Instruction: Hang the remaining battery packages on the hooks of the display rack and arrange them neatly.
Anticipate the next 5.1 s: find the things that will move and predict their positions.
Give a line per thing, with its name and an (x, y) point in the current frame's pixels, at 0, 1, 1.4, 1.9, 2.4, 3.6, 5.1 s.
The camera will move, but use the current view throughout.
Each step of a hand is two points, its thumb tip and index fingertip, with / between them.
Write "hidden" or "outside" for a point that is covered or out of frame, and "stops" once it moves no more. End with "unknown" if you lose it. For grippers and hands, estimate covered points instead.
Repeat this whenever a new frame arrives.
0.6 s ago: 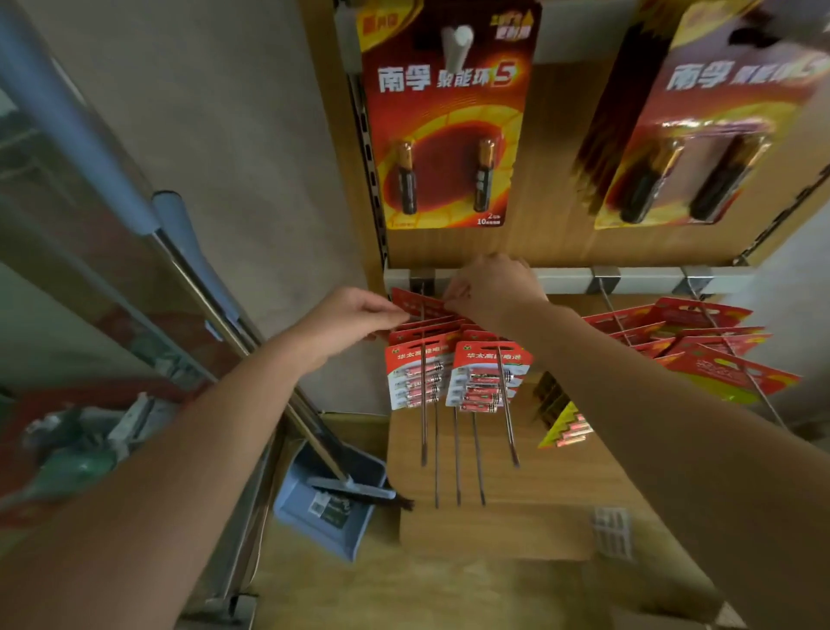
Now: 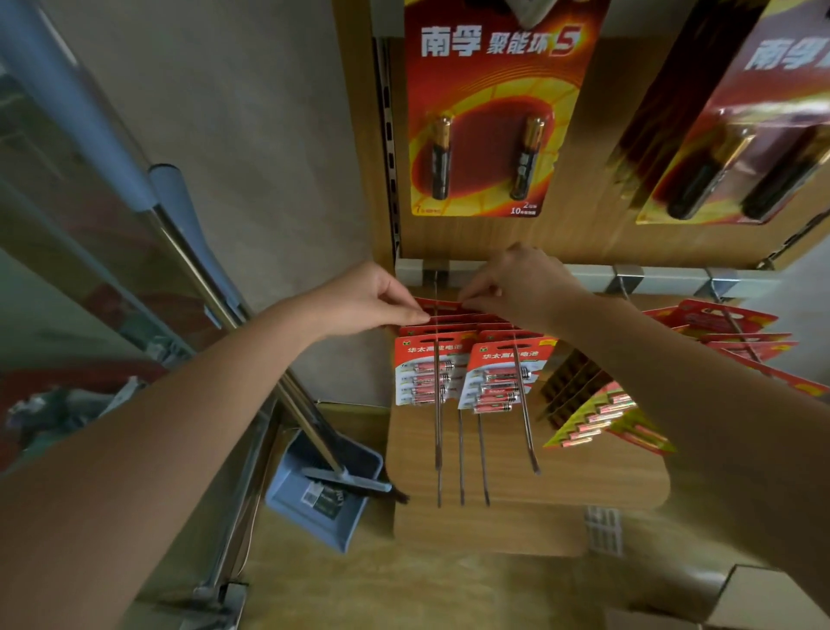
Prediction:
left hand: (431, 314)/(436, 319) (414, 289)/(424, 284) (478, 306)/(486, 276) (478, 305)/(476, 284) (589, 363)/(595, 345) (612, 366)/(591, 331) (762, 414)/(744, 401)
right hand: (463, 295)/(452, 291) (547, 255)/(522, 250) (567, 302)/(543, 312) (557, 289)/(527, 301) (708, 392)/(674, 340) (736, 337)/(710, 307) outside/(823, 426)

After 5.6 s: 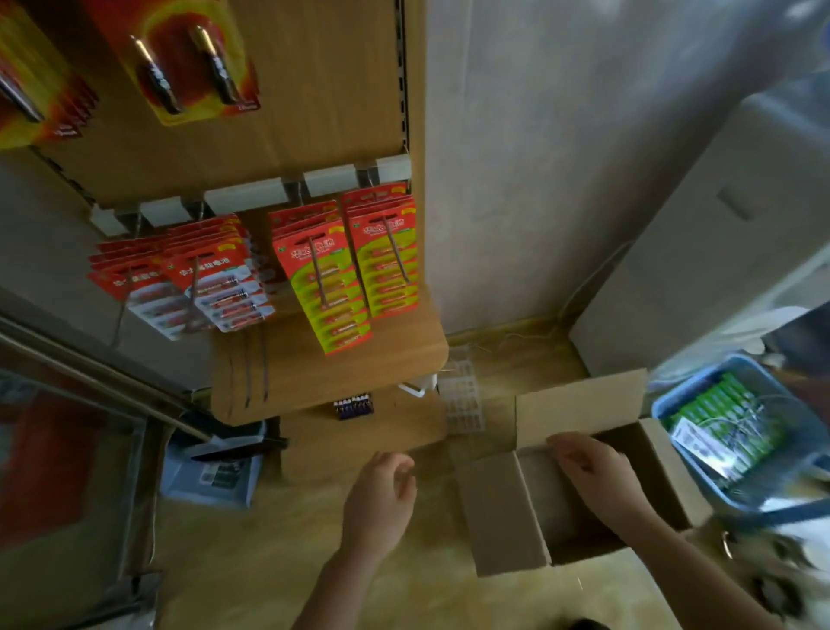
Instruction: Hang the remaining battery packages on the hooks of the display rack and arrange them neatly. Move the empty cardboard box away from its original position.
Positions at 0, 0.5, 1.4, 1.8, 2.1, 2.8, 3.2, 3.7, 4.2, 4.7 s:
open brown cardboard box: (584, 483) (584, 483) (578, 487) (596, 490) (599, 506) hidden hidden hidden hidden hidden
left hand: (411, 469)/(416, 456) (547, 533)/(538, 540) (510, 512)/(506, 523) (503, 545)/(508, 567) outside unknown
right hand: (558, 451)/(545, 439) (742, 511)/(717, 497) (668, 500)/(661, 498) (726, 474)/(714, 467) (772, 440)/(753, 428) unknown

